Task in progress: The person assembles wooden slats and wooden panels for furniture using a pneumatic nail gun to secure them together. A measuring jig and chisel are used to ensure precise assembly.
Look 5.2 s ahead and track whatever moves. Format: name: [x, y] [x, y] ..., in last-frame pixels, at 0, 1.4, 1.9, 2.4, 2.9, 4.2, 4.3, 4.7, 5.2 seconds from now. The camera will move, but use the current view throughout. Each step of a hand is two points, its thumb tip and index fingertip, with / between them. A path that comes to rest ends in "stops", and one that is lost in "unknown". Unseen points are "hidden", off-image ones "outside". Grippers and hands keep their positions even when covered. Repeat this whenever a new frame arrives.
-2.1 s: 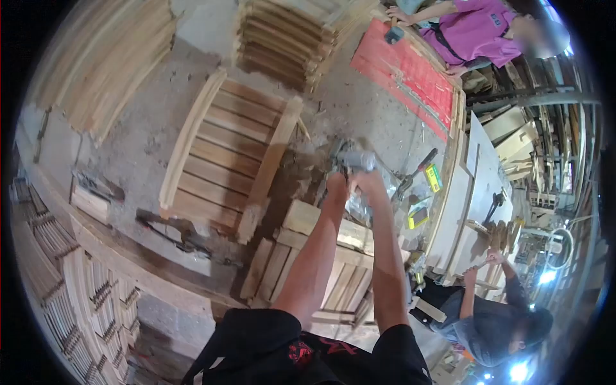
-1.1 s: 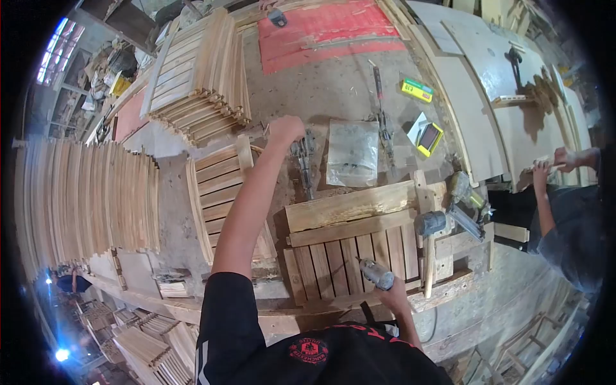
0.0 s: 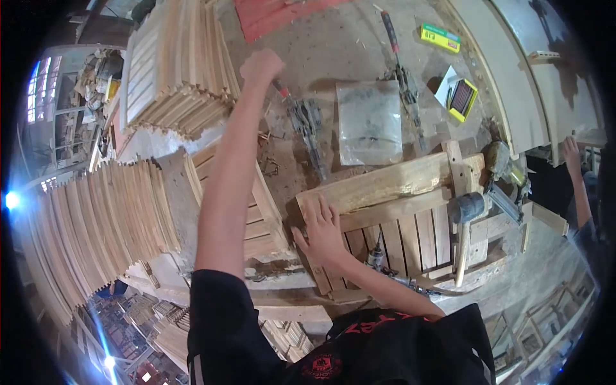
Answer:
red-handled toggle clamp: [305, 120] [304, 123] [307, 121] [302, 122] [304, 125] [303, 120] [304, 122] [295, 134] [291, 122]
left hand: [276, 68]/[270, 69] [310, 138]/[303, 148] [295, 121]/[289, 127] [308, 132]/[301, 142] [288, 113]/[287, 118] [276, 92]/[276, 94] [279, 98]/[279, 98] [284, 149]/[283, 152] [336, 219]/[331, 221]
right hand: [297, 230]/[309, 201] [354, 209]/[360, 187] [323, 237]/[325, 218] [339, 203]/[346, 181] [295, 254]/[287, 233] [293, 208]/[307, 178] [302, 207]/[311, 182] [254, 118]/[257, 116] [271, 133]/[283, 135]

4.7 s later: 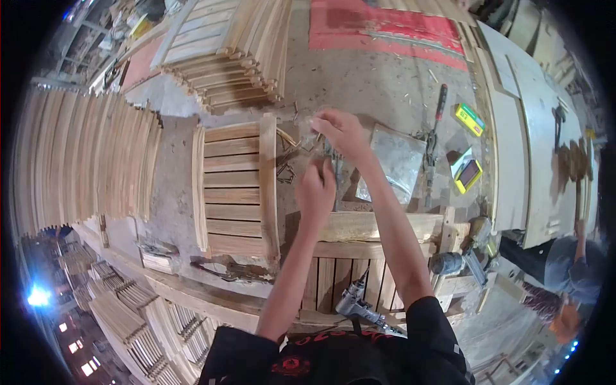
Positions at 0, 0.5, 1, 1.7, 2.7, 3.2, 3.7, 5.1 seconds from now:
left hand: [328, 165]/[323, 167] [334, 243]/[328, 244] [335, 244]/[329, 243] [337, 253]/[328, 249] [336, 246]/[329, 244] [329, 253]/[318, 236] stops
right hand: [319, 125]/[319, 124] [323, 146]/[332, 152] [320, 89]/[327, 100] [324, 155]/[330, 164] [405, 231]/[404, 238] [421, 317]/[422, 323] [324, 172]/[332, 154] [357, 320]/[367, 301]

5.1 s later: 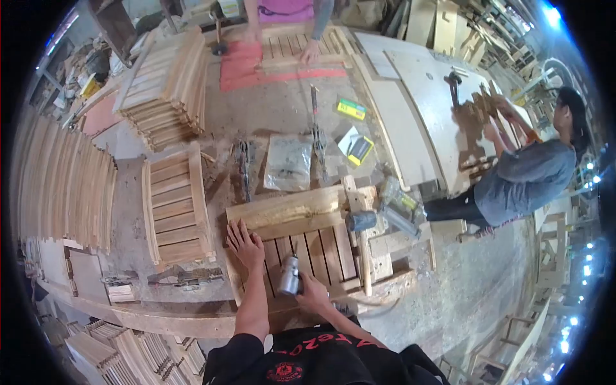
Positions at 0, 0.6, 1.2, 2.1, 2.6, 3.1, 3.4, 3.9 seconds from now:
silver pneumatic screwdriver gun: [290, 276] [360, 138] [346, 138] [345, 135] [344, 136] [344, 135] [344, 129] [343, 137]
right hand: [297, 295]/[300, 274] [359, 155]/[358, 152] [345, 149]/[346, 150] [344, 149]/[344, 148] [343, 150]/[343, 149] [342, 149]/[342, 148] [344, 144]/[343, 145] [344, 151]/[343, 149]

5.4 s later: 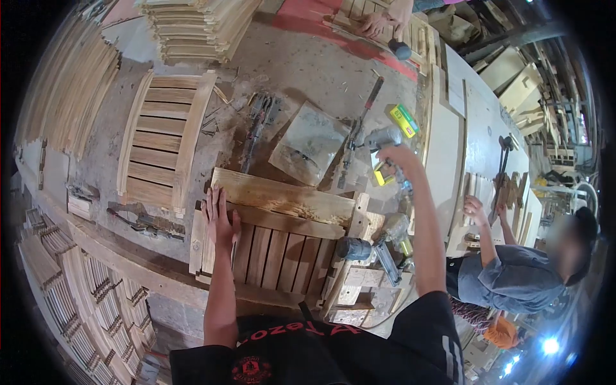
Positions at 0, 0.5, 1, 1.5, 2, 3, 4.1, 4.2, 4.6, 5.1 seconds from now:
silver pneumatic screwdriver gun: [384, 140] [395, 140] [386, 146] [402, 143] [390, 132] [400, 122] [389, 128] [389, 122] [391, 133] [400, 148]
right hand: [381, 155]/[383, 160] [390, 157]/[388, 155] [380, 159]/[377, 159] [393, 159]/[392, 157] [383, 147]/[382, 146] [394, 136]/[392, 137] [384, 142]/[383, 144] [384, 137]/[384, 140] [387, 147]/[387, 148] [393, 164]/[391, 159]

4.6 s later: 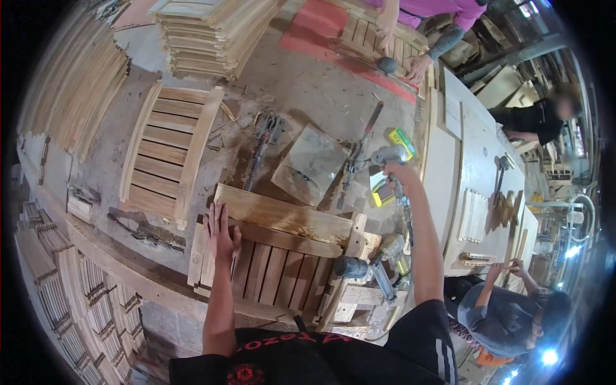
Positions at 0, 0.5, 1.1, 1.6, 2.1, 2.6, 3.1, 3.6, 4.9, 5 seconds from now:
silver pneumatic screwdriver gun: [390, 156] [398, 171] [368, 153] [366, 158] [358, 151] [357, 146] [357, 147] [353, 143] stops
clear plastic bag of screws: [311, 165] [309, 159] [297, 151] stops
left hand: [234, 227]/[224, 204] [339, 178]/[345, 159] [309, 164]/[318, 143] stops
right hand: [386, 169]/[385, 170] [390, 186]/[389, 181] [363, 169]/[364, 168] [360, 173]/[362, 172] [356, 169]/[359, 171] [357, 163]/[361, 166] [358, 163]/[362, 167] [354, 159]/[357, 162] stops

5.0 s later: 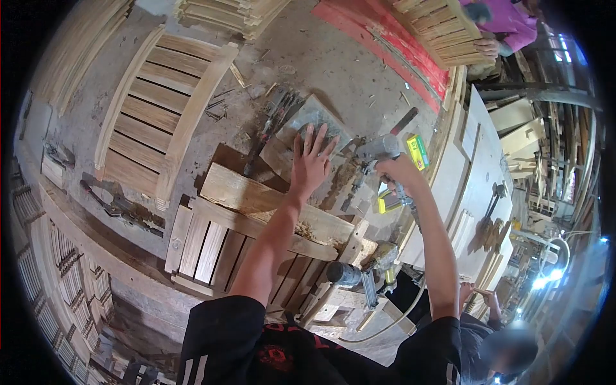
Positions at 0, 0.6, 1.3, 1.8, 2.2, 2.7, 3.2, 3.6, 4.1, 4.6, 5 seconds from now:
silver pneumatic screwdriver gun: [381, 148] [383, 159] [384, 156] [380, 151] [393, 149] [387, 160] [388, 166] [387, 166] [388, 167] [402, 165] [389, 165]
right hand: [378, 167]/[382, 173] [380, 178]/[381, 180] [380, 175]/[383, 179] [377, 172]/[383, 177] [389, 170]/[388, 168] [381, 181]/[380, 175] [382, 182]/[381, 176] [383, 186]/[381, 179] [381, 185]/[380, 178] [395, 186]/[391, 177] [384, 185]/[382, 178]

